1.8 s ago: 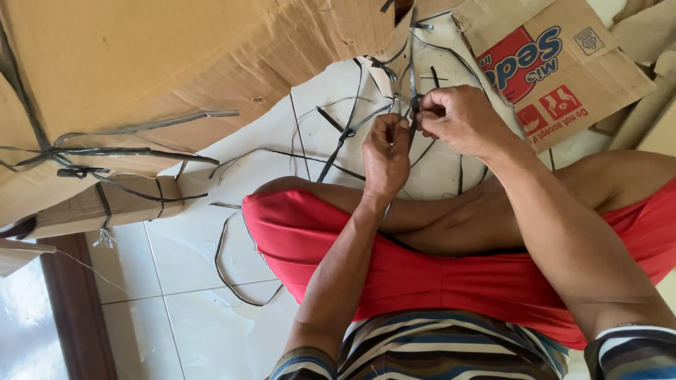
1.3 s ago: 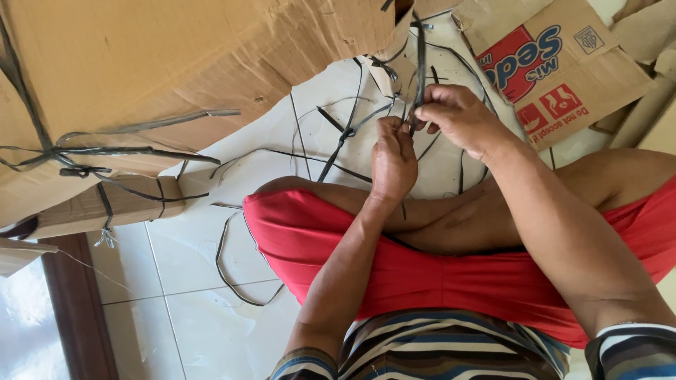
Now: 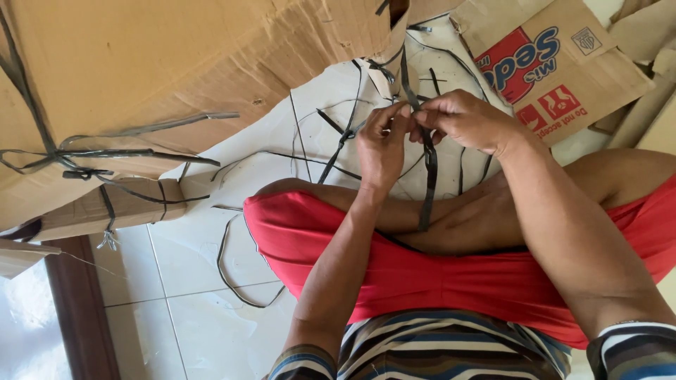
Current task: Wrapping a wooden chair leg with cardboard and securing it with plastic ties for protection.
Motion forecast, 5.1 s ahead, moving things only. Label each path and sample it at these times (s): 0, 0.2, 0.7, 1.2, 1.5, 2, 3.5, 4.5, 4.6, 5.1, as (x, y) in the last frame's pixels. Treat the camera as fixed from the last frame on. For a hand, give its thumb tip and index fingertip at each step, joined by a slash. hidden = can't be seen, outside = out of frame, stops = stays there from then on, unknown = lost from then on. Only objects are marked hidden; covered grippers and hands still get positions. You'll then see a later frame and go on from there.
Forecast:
wide black plastic tie: (423, 129) (422, 132) (429, 134) (422, 140) (417, 134) (430, 122) (438, 109) (550, 19) outside outside
left hand: (407, 108)/(409, 104) (408, 108)/(418, 104) (392, 103)/(405, 106) (418, 132)/(420, 135) (400, 125)/(405, 128) (385, 130)/(385, 134) (380, 140)/(381, 144) (385, 151)/(384, 162) (387, 151)/(383, 165) (377, 160)/(378, 170)
right hand: (413, 120)/(407, 134) (410, 126)/(408, 144) (425, 108)/(420, 119) (422, 117)/(422, 124) (419, 112)/(422, 122) (441, 78)/(436, 91) (404, 125)/(397, 136) (543, 53)/(549, 23) (610, 20)/(606, 17) (567, 54)/(600, 55)

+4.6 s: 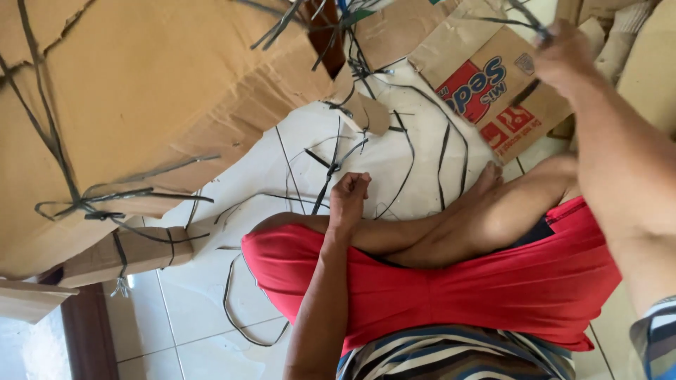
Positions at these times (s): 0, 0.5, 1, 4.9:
left hand: (368, 175)/(366, 188) (359, 184)/(362, 192) (370, 186)/(370, 195) (281, 190)/(289, 192)
right hand: (538, 46)/(535, 45) (518, 78)/(547, 75) (513, 83)/(552, 75) unknown

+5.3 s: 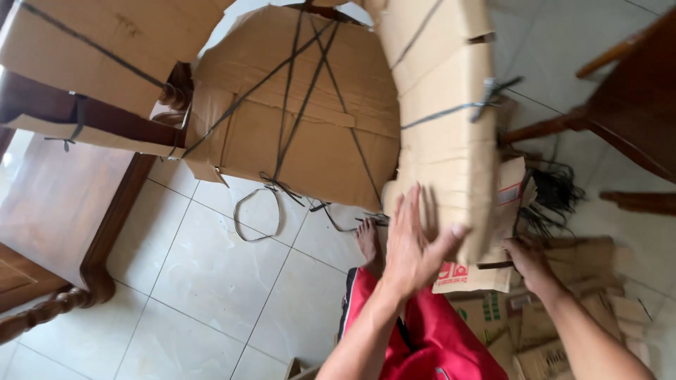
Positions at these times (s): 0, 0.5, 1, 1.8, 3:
printed Mie Sedaap cardboard piece: (496, 232) (526, 247) (532, 184) (629, 8) outside
wide black plastic tie: hidden hidden (588, 181) outside outside
left hand: (455, 226)/(413, 182) (484, 242)/(446, 179) (495, 240)/(443, 178) (492, 99)/(452, 61) outside
right hand: (498, 237)/(503, 240) (537, 267)/(536, 272) (563, 215)/(564, 217) (651, 35)/(660, 45) outside

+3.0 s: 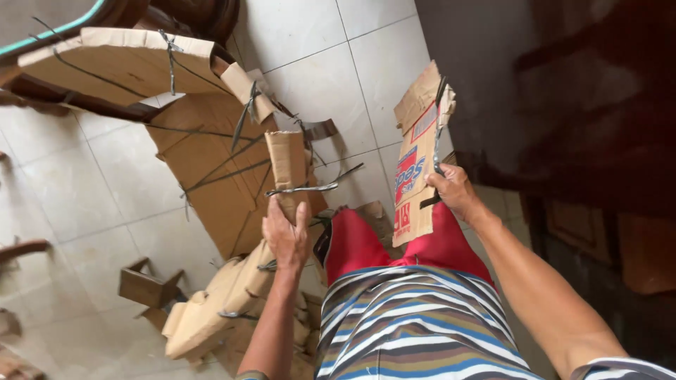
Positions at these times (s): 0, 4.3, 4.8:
printed Mie Sedaap cardboard piece: (419, 156) (307, 80) (332, 98)
wide black plastic tie: (437, 132) (331, 33) (331, 33)
right hand: (418, 179)/(421, 185) (333, 77)/(324, 74) (350, 82)/(341, 85)

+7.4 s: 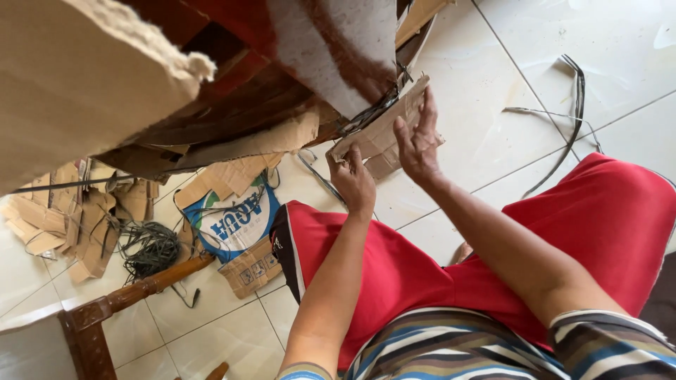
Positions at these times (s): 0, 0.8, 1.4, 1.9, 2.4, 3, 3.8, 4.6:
printed Mie Sedaap cardboard piece: (382, 135) (381, 135) (378, 133) (385, 129) (398, 126) (404, 124) (386, 132) (385, 136)
left hand: (356, 145)/(346, 148) (382, 153)/(351, 139) (371, 141)/(353, 134) (350, 133)/(358, 140) (396, 119)/(381, 117) (394, 127)/(371, 112) (391, 142)/(391, 116) (388, 139)/(381, 115)
right hand: (396, 116)/(428, 87) (398, 115)/(399, 93) (386, 121)/(407, 89) (398, 109)/(385, 98) (378, 145)/(406, 111) (382, 169)/(415, 139) (385, 135)/(377, 94) (387, 132)/(383, 90)

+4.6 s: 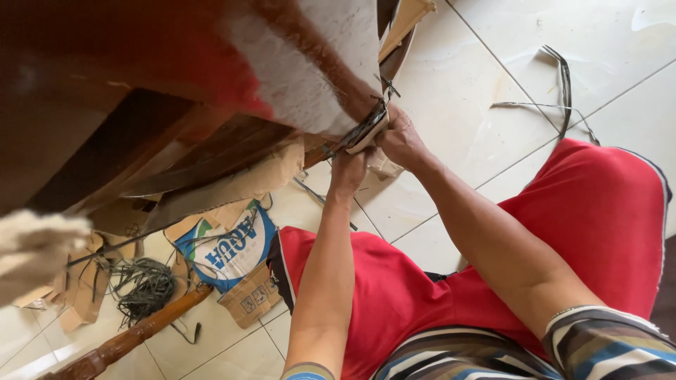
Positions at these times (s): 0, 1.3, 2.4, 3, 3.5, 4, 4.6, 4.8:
printed Mie Sedaap cardboard piece: (376, 148) (399, 143) (392, 146) (392, 143) (383, 142) (380, 145) (387, 135) (387, 135)
thin black plastic tie: (549, 106) (564, 102) (426, 145) (408, 143) (397, 113) (396, 120) (391, 155) (396, 151)
left hand: (379, 150)/(369, 126) (382, 155)/(374, 150) (380, 155)/(377, 139) (386, 141)/(365, 128) (398, 127)/(358, 130) (370, 147)/(360, 159) (366, 152)/(378, 170) (371, 153)/(387, 165)
right hand: (378, 143)/(369, 102) (521, 109)/(521, 96) (387, 119)/(386, 117) (384, 103)/(388, 104) (391, 118)/(391, 116) (380, 126)/(384, 112) (392, 137)/(386, 143) (379, 156)/(376, 163)

